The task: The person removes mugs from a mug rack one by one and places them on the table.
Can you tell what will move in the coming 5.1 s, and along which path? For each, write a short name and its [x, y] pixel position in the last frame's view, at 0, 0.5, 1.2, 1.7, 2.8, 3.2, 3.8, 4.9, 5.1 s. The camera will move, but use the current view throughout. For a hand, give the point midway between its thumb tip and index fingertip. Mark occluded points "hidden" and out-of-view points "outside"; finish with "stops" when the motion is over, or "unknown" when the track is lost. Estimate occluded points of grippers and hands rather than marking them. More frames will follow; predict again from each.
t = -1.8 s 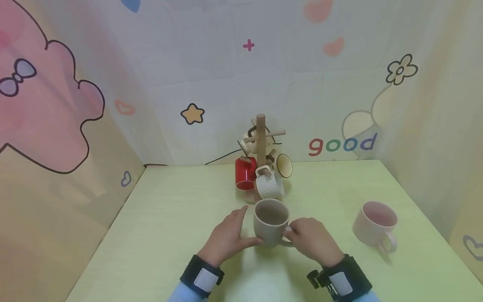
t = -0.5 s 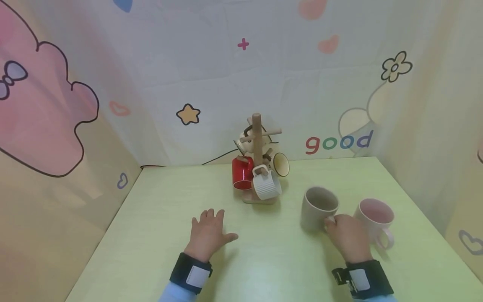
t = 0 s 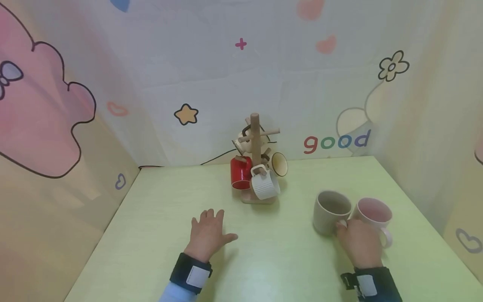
left hand: [234, 220] [235, 221] [234, 222] [234, 222] [230, 215] [230, 206] [231, 184] [247, 146] [246, 148]
right hand: [340, 225] [345, 228] [343, 228] [343, 229] [345, 223] [337, 211] [309, 187] [282, 139] [275, 135]

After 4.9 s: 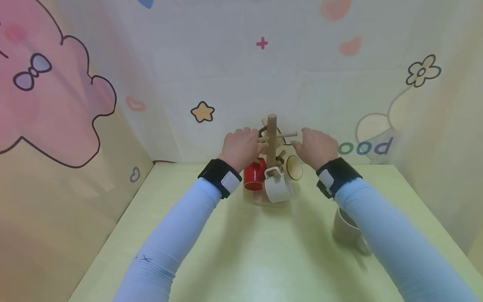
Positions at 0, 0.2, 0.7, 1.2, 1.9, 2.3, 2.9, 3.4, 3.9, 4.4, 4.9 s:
left hand: [262, 147] [261, 149] [260, 148] [260, 148] [264, 150] [270, 148] [272, 147] [253, 135] [255, 128] [262, 130] [256, 132]
right hand: [299, 142] [292, 138] [291, 136] [291, 137] [289, 135] [290, 132] [293, 132] [287, 140] [268, 151] [270, 153] [275, 159]

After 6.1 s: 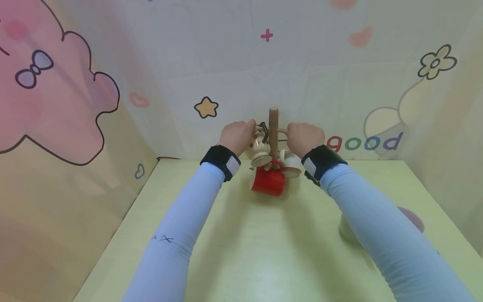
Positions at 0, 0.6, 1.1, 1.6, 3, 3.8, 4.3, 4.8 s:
right hand: [290, 138] [289, 136] [288, 132] [287, 131] stops

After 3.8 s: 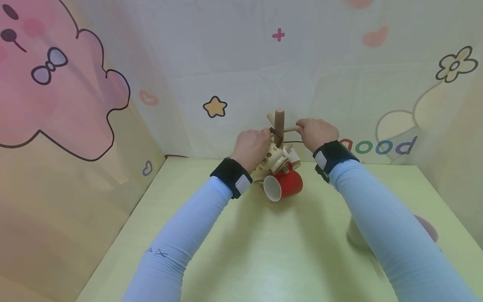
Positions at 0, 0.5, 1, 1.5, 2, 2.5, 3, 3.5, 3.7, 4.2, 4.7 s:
left hand: [265, 142] [266, 142] [266, 142] [265, 142] [255, 144] [244, 146] [242, 150] [241, 160] [242, 164] [248, 168] [258, 162]
right hand: [296, 131] [296, 131] [297, 129] [312, 130] [321, 134] [317, 144] [315, 158] [308, 182] [307, 187] [304, 192] [302, 193]

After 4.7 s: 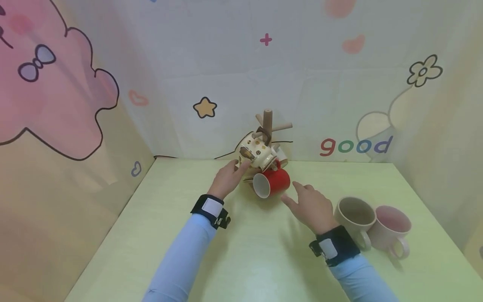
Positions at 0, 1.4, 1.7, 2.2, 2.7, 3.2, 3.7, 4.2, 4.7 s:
cream patterned mug with brown handle: [257, 152] [256, 151] [256, 150] [255, 151] [252, 150] [248, 151] [244, 151] [242, 151] [243, 157]
left hand: [247, 160] [258, 150] [258, 150] [257, 150] [255, 150] [251, 151] [247, 151] [245, 150] [245, 156]

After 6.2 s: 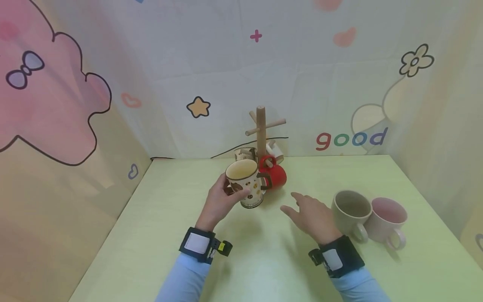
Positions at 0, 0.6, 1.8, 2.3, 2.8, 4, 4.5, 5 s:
cream patterned mug with brown handle: [245, 183] [251, 192] [265, 208] [264, 211] [265, 211] [293, 193] [326, 173] [347, 164]
left hand: [248, 180] [252, 187] [265, 203] [265, 204] [265, 205] [238, 212] [238, 213] unknown
right hand: [288, 199] [283, 201] [278, 218] [277, 219] [281, 217] [305, 200] [336, 183] [354, 175]

